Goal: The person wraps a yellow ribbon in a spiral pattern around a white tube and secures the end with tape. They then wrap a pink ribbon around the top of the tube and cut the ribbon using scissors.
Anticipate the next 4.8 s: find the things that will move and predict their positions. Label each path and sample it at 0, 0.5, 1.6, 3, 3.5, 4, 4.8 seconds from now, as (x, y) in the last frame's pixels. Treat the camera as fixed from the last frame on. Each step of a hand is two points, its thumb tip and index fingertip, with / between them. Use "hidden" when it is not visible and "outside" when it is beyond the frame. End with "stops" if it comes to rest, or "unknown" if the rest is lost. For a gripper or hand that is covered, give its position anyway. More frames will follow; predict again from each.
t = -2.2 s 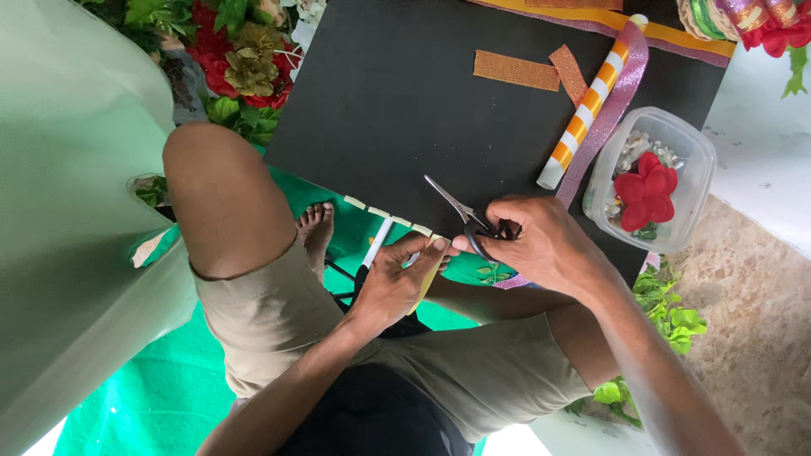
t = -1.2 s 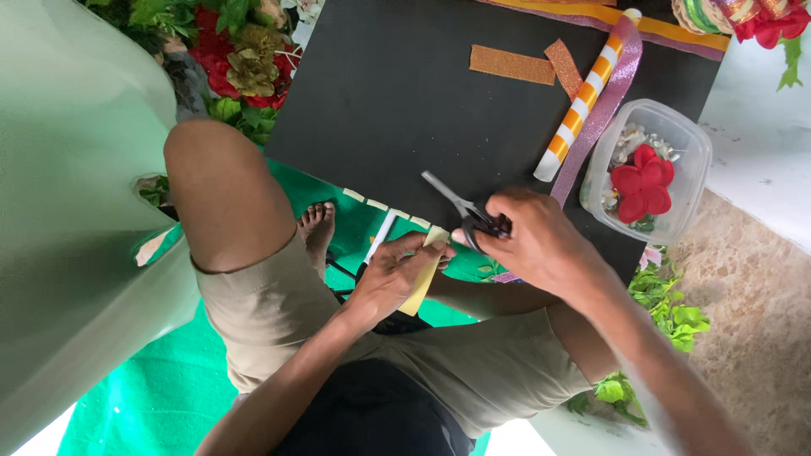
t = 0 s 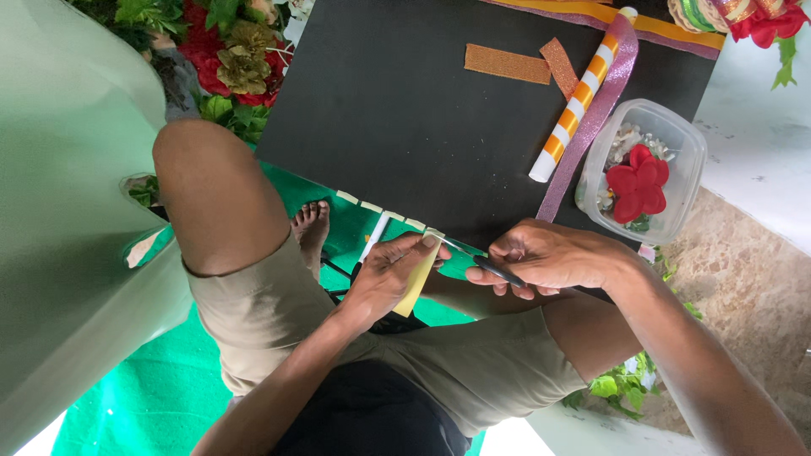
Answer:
black-handled scissors: (483, 261) (484, 260) (494, 231) (515, 267) (516, 275) (506, 268) (505, 264)
yellow tape roll: (417, 275) (416, 278) (435, 278) stops
left hand: (433, 240)/(444, 262) (437, 244)/(446, 260) (460, 240)/(462, 260) (455, 245)/(457, 264) (457, 244)/(460, 261) stops
right hand: (469, 285)/(507, 292) (466, 286)/(504, 290) (485, 251)/(511, 255) (498, 292)/(536, 297) (500, 299)/(538, 308) (488, 293)/(531, 298) (489, 290)/(532, 292)

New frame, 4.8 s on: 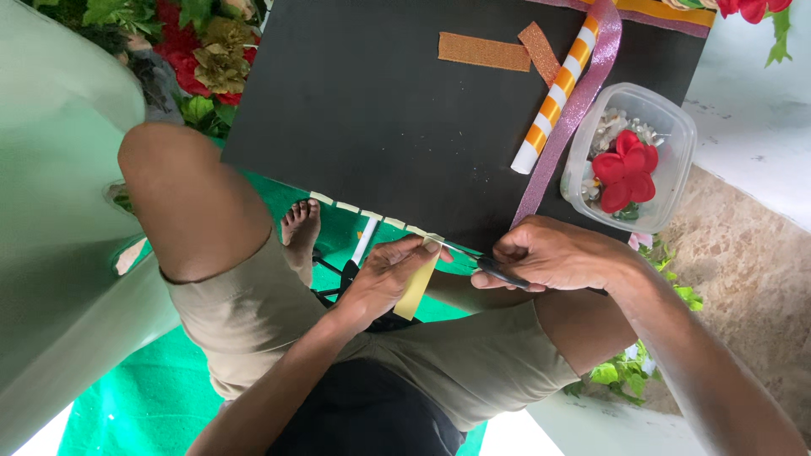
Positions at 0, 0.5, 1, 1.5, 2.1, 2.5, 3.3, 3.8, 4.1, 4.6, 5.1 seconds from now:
black-handled scissors: (483, 262) (525, 274) (582, 247) (580, 242) (594, 245) (594, 245) hidden hidden hidden hidden hidden
yellow tape roll: (416, 280) (367, 306) (356, 86) (349, 82) (330, 82) stops
white tube with yellow spiral ribbon: (560, 87) (560, 87) (560, 87) (560, 87) (551, 87) (560, 93) (517, 215) (500, 185) (489, 202) (479, 200) (475, 205)
pink glitter ribbon: (560, 134) (560, 134) (560, 134) (560, 134) (553, 151) (555, 166) (651, 207) (640, 195) (620, 208) (594, 205) (580, 206)
left hand: (441, 243)/(449, 258) (391, 281)/(408, 272) (380, 88)/(374, 30) (395, 77)/(376, 40) (478, 167)/(472, 153) (527, 170)/(523, 146) (629, 132)/(559, 238) (573, 135)/(517, 195) (577, 120)/(527, 209) (567, 119)/(511, 199) (568, 118)/(513, 198)
right hand: (473, 287)/(517, 288) (510, 309)/(575, 300) (557, 265)/(600, 288) (561, 264)/(579, 271) (582, 8)/(616, 21) (587, 26)/(596, 42) (575, 178)/(592, 211) (613, 172)/(595, 188) (593, 170)/(574, 187) (569, 160)/(555, 182) (561, 160)/(551, 182)

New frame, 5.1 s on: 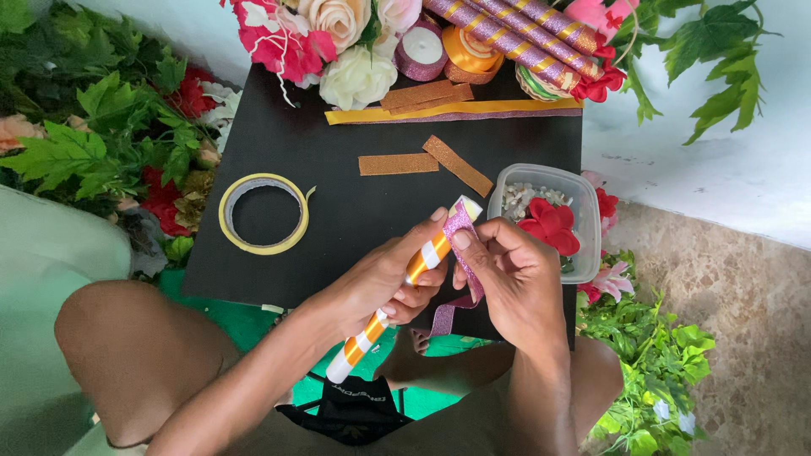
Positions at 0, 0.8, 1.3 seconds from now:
pink glitter ribbon: (470, 274) (455, 291) (467, 279)

